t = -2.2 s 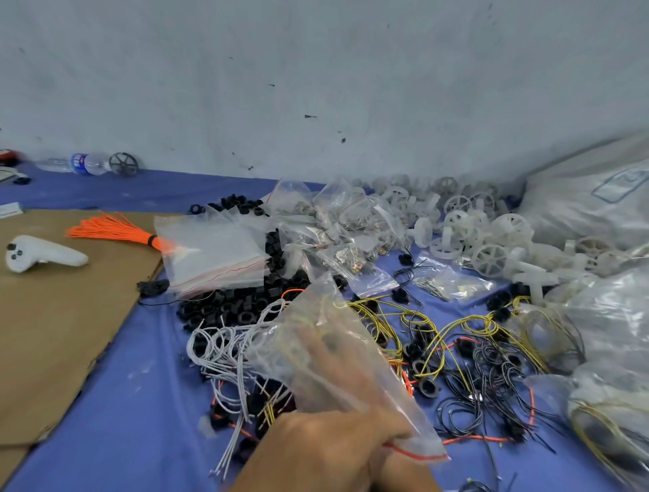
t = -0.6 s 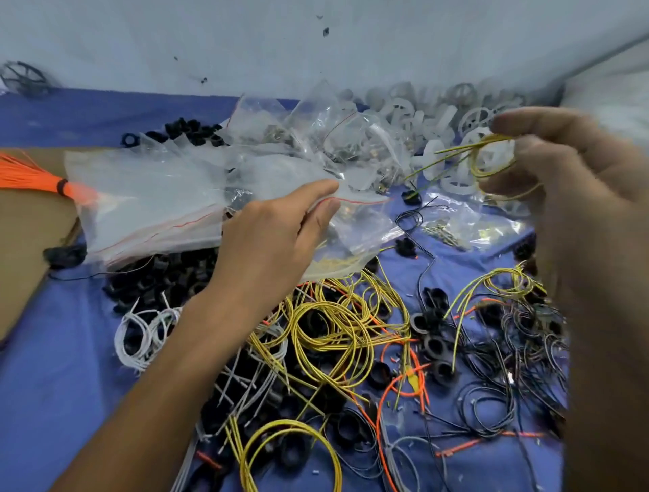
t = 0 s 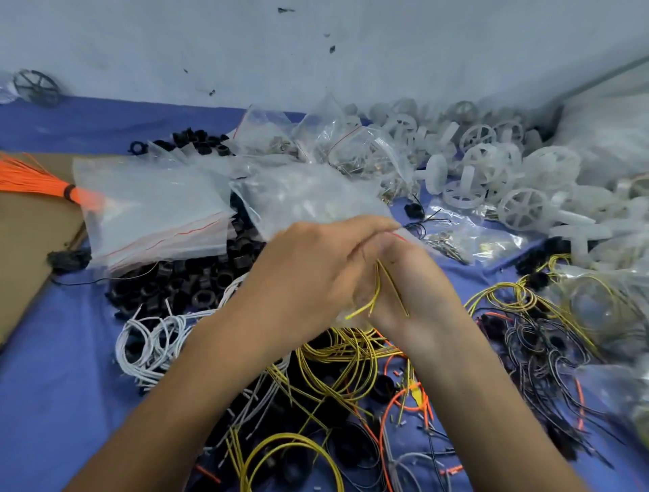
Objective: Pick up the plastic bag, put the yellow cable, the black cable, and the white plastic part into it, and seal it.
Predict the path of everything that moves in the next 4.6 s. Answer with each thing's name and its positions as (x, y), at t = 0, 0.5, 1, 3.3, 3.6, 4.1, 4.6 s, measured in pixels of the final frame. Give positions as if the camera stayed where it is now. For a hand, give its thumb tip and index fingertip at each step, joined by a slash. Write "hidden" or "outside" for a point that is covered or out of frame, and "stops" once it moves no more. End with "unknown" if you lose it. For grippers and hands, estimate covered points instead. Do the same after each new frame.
clear zip bag with red seal: (319, 223) (325, 210) (331, 196) (370, 218) (376, 229) (381, 233) (381, 235)
coiled yellow cable: (377, 284) (352, 259) (324, 231) hidden (349, 213) stops
coiled black cable: (527, 350) (527, 350) (527, 350) (527, 350) (527, 350) (519, 362) (511, 374)

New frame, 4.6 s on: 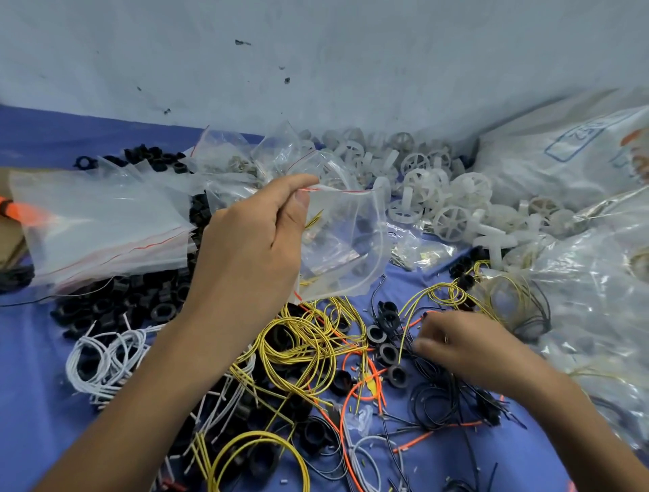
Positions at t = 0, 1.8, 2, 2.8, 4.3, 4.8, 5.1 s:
clear zip bag with red seal: (335, 243) (341, 278) (311, 280) (373, 285) (372, 283) (377, 286) (373, 294)
coiled yellow cable: (310, 228) hidden hidden hidden (343, 287) (341, 297) hidden
black plastic ring: hidden hidden hidden (403, 372) (379, 292) (381, 303) (378, 305)
white plastic wheel with shaft: hidden hidden hidden hidden (467, 192) (542, 133) (512, 161)
white plastic wheel with shaft: hidden hidden hidden hidden (447, 225) (500, 209) hidden
left hand: (300, 187)/(317, 176) (395, 293)/(427, 261) (391, 266)/(405, 244) (347, 224)/(363, 215) (350, 226)/(370, 215) (349, 223)/(366, 215) (349, 227)/(366, 218)

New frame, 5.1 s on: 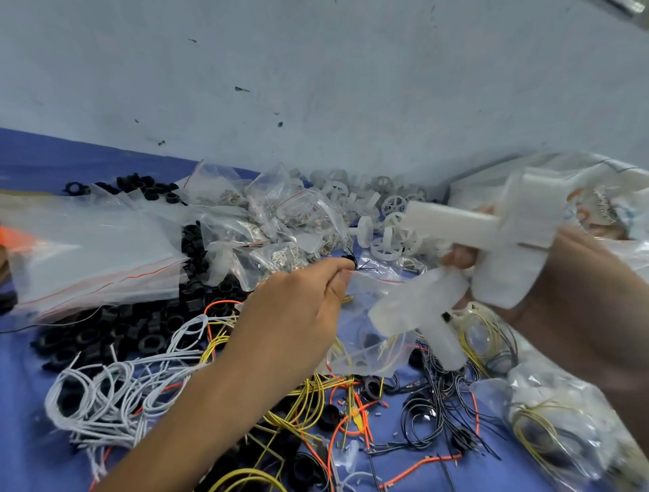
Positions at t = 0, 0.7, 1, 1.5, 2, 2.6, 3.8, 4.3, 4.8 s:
clear zip bag with red seal: (365, 330) (349, 338) (353, 325) (353, 321) (338, 273) (288, 259) (287, 264) (302, 275) (294, 291)
coiled yellow cable: hidden hidden hidden hidden hidden hidden (282, 275) (294, 286) (290, 298)
coiled black cable: hidden hidden hidden hidden (316, 262) hidden (278, 267) (294, 278) hidden
white plastic wheel with shaft: (481, 219) (408, 293) (360, 330) (330, 344) (314, 300) (272, 288) (267, 310) (276, 318) (270, 321)
small bag of metal hardware: (279, 259) hidden hidden hidden hidden hidden hidden (402, 218) (301, 310)
left hand: (346, 268)/(360, 260) (338, 258)/(352, 254) (348, 262)/(360, 250) (345, 256)/(357, 244) (303, 224)/(318, 212) (249, 180)/(271, 167) (252, 193)/(274, 182) (270, 205)/(292, 197) (282, 215)/(299, 211)

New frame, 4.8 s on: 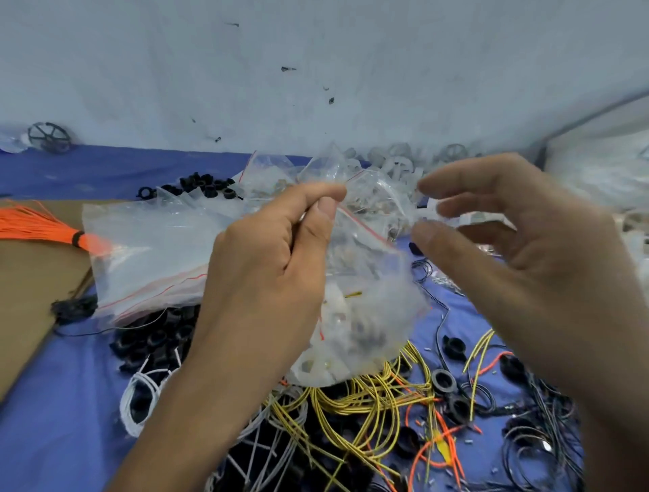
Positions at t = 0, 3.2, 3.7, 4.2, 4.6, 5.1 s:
clear zip bag with red seal: (355, 299) hidden hidden (432, 329) (410, 315) (397, 317)
black plastic ring: hidden hidden hidden hidden (451, 366) (438, 353)
white plastic wheel with shaft: (327, 340) hidden hidden (401, 348) (382, 335) (376, 333)
small bag of metal hardware: (365, 325) hidden hidden (444, 381) (415, 374) (405, 367)

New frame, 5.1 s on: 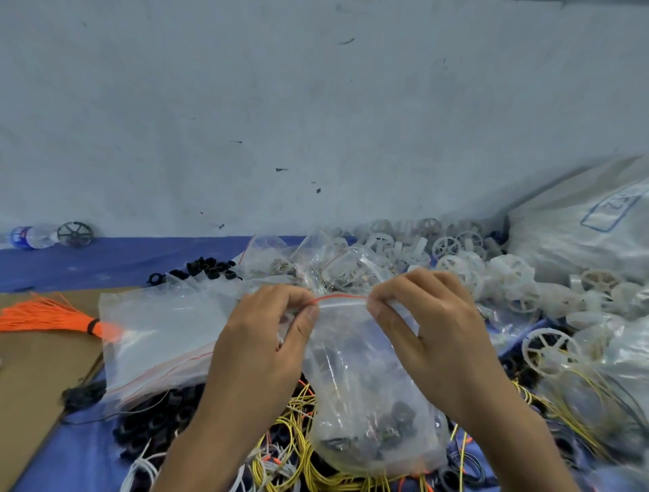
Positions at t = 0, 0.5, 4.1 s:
clear zip bag with red seal: (367, 385) (369, 377) outside

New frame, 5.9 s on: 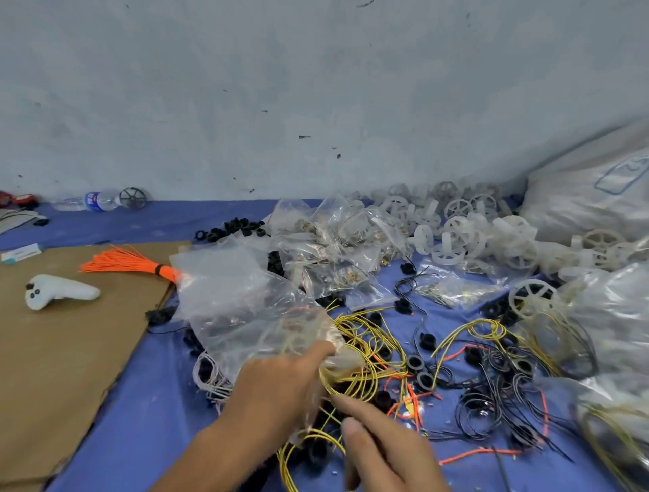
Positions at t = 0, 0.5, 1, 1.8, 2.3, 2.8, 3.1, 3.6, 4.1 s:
clear zip bag with red seal: (274, 335) (275, 342) (277, 351) (270, 347) (312, 363) (313, 373) (309, 352) (315, 373) (323, 371)
coiled yellow cable: (475, 335) (475, 335) (475, 335) (480, 275) (367, 434) (352, 392) (344, 365) (338, 378) (353, 389)
black plastic ring: (415, 363) (415, 363) (415, 363) (415, 363) (415, 363) (415, 363) (415, 363) (420, 373) (367, 452)

